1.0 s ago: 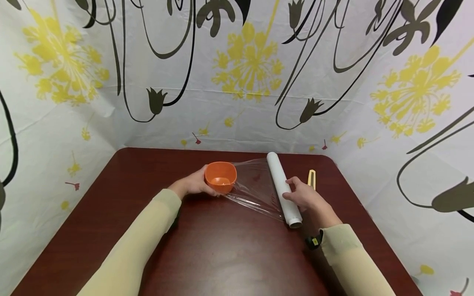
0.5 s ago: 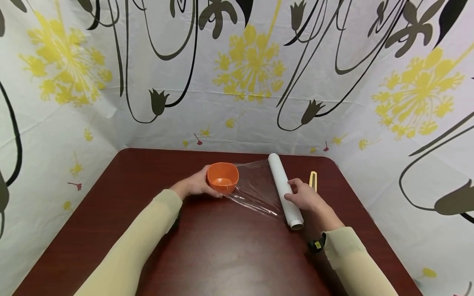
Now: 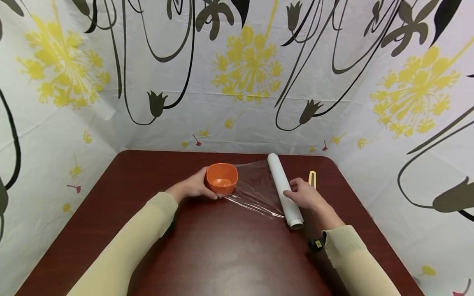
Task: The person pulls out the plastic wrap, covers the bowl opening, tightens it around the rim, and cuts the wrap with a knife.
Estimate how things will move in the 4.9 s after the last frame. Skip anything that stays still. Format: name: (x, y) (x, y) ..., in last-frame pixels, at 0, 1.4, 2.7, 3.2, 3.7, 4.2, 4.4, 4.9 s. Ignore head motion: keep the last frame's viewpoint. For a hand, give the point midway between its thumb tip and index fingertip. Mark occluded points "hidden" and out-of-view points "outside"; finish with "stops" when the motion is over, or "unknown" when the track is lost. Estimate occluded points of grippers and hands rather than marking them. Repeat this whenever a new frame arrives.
yellow utility knife: (312, 182) (314, 183) (314, 147) (310, 150) (312, 153) (312, 154) (309, 156) (301, 159)
left hand: (220, 181) (212, 179) (217, 180) (217, 180) (216, 179) (215, 171) (223, 162) (258, 145)
right hand: (292, 188) (316, 187) (316, 150) (312, 150) (315, 152) (315, 153) (312, 152) (303, 154)

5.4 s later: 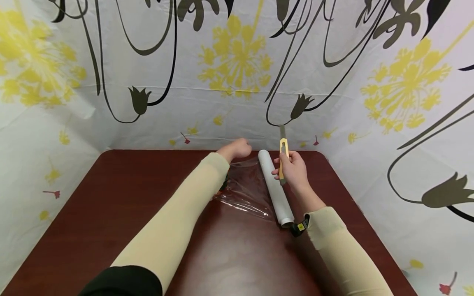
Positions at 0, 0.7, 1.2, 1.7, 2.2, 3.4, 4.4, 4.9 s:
yellow utility knife: (284, 158) (279, 158) (278, 160) (272, 162) (267, 168) (260, 166) stops
left hand: (255, 147) (259, 161) (258, 163) (255, 162) stops
right hand: (286, 153) (282, 153) (280, 155) (275, 160) (270, 167) (265, 168) stops

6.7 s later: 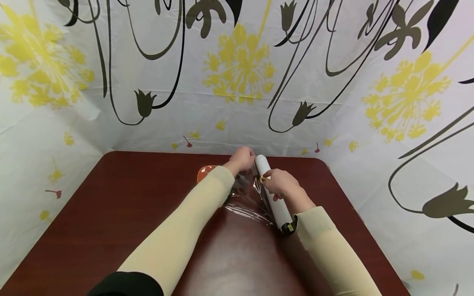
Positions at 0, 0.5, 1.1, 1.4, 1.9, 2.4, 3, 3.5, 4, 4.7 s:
yellow utility knife: (264, 178) (267, 185) (278, 206) (282, 217) (290, 228) (291, 224) (287, 213) (280, 200) (277, 187) (285, 178)
left hand: (259, 159) (256, 156) (256, 151) (254, 150) (253, 149) (253, 149) (251, 148) (241, 146) (233, 147) (215, 157)
right hand: (268, 180) (271, 187) (281, 209) (287, 220) (295, 234) (293, 228) (293, 219) (285, 206) (281, 194) (288, 184)

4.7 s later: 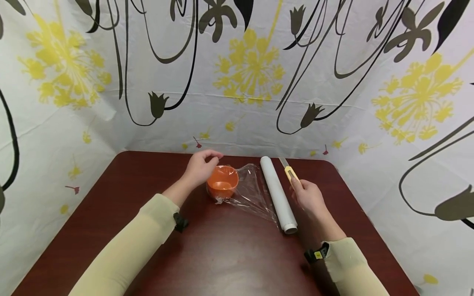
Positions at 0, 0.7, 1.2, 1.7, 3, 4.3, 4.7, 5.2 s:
yellow utility knife: (293, 178) (302, 177) (313, 178) (315, 189) stops
clear plastic wrap sheet: (250, 192) (250, 192) (250, 192) (250, 192) (247, 187) (237, 188) stops
left hand: (225, 157) (212, 160) (207, 164) (204, 167) (221, 181) (222, 184) stops
right hand: (296, 185) (303, 179) (318, 181) (322, 189) (253, 180) (239, 187) (240, 187) (243, 190)

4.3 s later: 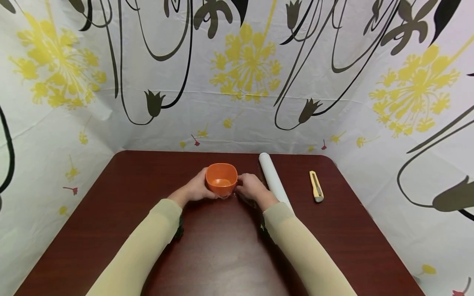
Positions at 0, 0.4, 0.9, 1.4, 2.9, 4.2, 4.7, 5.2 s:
clear plastic wrap sheet: (236, 186) (236, 186) (236, 186) (237, 187) (230, 180) stops

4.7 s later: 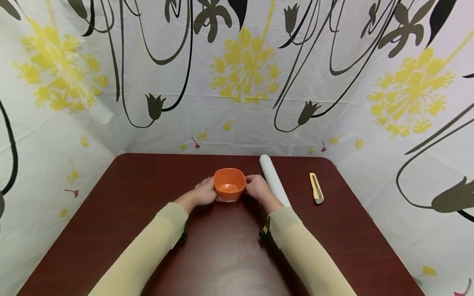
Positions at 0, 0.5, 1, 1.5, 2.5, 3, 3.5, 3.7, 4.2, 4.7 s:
left hand: (222, 186) (220, 185) (217, 192) (222, 201) (227, 204) (221, 199) stops

